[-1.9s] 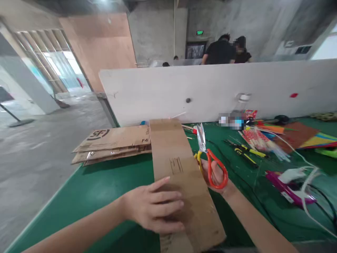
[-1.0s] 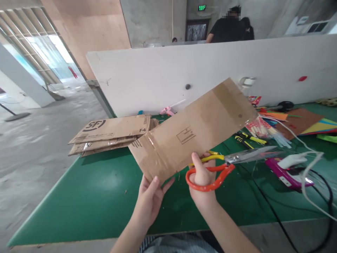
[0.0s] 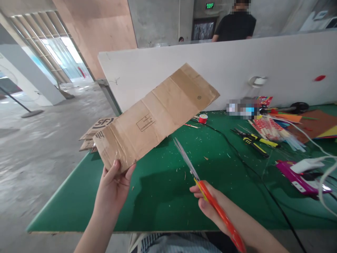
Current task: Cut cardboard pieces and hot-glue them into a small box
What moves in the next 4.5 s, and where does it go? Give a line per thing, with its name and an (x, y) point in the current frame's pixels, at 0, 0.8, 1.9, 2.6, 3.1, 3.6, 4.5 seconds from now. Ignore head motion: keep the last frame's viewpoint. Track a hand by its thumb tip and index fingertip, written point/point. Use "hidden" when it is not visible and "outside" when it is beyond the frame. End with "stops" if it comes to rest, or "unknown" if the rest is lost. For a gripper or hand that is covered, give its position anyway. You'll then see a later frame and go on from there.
long brown cardboard strip: (157, 117) (170, 127) (173, 132) (178, 133) (176, 136) (178, 132) (173, 115)
scissors with orange and yellow handles: (196, 175) (194, 168) (200, 171) (203, 172) (204, 167) (205, 163) (199, 140)
left hand: (120, 162)/(116, 157) (136, 167)/(132, 161) (140, 171)/(137, 163) (144, 172)/(141, 164) (142, 173)/(140, 166) (146, 161)/(143, 152) (148, 139)/(147, 133)

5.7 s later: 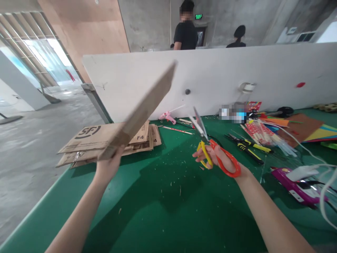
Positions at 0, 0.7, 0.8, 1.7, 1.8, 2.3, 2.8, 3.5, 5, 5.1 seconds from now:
long brown cardboard strip: (141, 114) (172, 148) (170, 146) (152, 118) (153, 119) (160, 123) (161, 122) (163, 121) stops
scissors with orange and yellow handles: (207, 141) (214, 142) (217, 143) (193, 149) (192, 152) (192, 152) (192, 152) (193, 153) stops
left hand: (123, 146)/(116, 136) (138, 158)/(138, 147) (123, 149)/(126, 142) (127, 152)/(124, 145) (129, 152)/(125, 146) (137, 157)/(135, 149) stops
right hand: (213, 144)/(199, 154) (196, 145)/(201, 147) (198, 145)/(203, 148) (193, 161)/(198, 165) (191, 164)/(198, 165) (191, 168)/(196, 166) (191, 165)/(196, 165) (192, 167)/(198, 165) (192, 165)/(200, 168) (192, 165)/(201, 169)

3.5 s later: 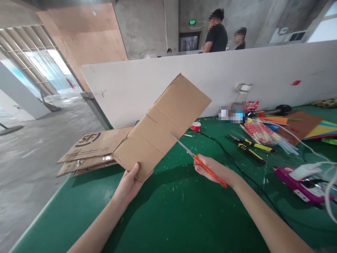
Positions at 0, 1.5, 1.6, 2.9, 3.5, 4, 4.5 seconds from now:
long brown cardboard strip: (162, 126) (164, 125) (164, 125) (170, 128) (172, 127) (168, 129) (155, 130)
left hand: (140, 163)/(137, 155) (139, 163)/(137, 155) (139, 163)/(137, 155) (143, 166)/(143, 158) (144, 165)/(144, 158) (142, 164)/(142, 157) (134, 160)/(132, 154)
right hand: (194, 171)/(199, 169) (193, 169)/(202, 171) (194, 169)/(203, 173) (191, 169)/(205, 172) (198, 168)/(199, 172) stops

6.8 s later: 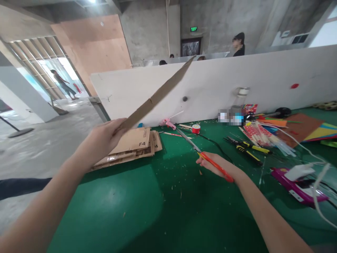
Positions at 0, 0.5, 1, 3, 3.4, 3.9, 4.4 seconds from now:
long brown cardboard strip: (155, 98) (142, 117) (173, 153) (176, 148) (171, 143) (168, 140) (150, 149)
scissors with orange and yellow handles: (200, 152) (202, 145) (223, 143) (209, 146) (199, 153) (197, 155) (189, 152)
left hand: (126, 133)/(131, 125) (123, 146)/(133, 133) (149, 181)/(168, 169) (171, 172)/(173, 161) (159, 150)/(147, 144) (156, 151)/(155, 150) (137, 161)/(135, 155)
right hand: (200, 159)/(199, 163) (202, 147)/(194, 157) (203, 146)/(211, 148) (196, 162)/(192, 151) (185, 171)/(186, 160) (191, 163)/(185, 163) unknown

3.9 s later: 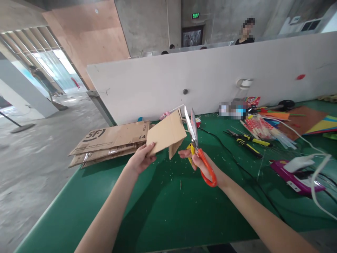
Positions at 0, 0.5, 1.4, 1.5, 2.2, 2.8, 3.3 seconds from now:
long brown cardboard strip: (167, 133) (150, 142) (149, 122) (149, 123) (151, 122) (150, 126) (145, 128)
scissors with orange and yellow handles: (196, 147) (188, 145) (177, 142) (175, 141) (179, 146) (182, 151) (182, 152)
left hand: (156, 144)/(154, 143) (137, 154)/(134, 148) (130, 129)/(126, 122) (129, 131)/(125, 125) (126, 134)/(122, 129) (126, 140)/(121, 135) (127, 151)/(123, 142)

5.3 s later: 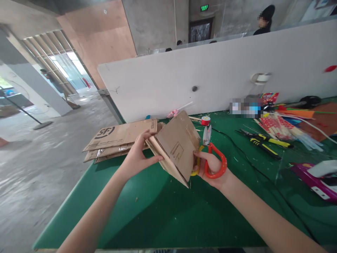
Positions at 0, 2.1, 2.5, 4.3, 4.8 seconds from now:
long brown cardboard strip: (176, 148) (168, 144) (153, 120) (181, 104) (188, 105)
scissors with orange and yellow handles: (206, 146) hidden (200, 140) (223, 142) hidden

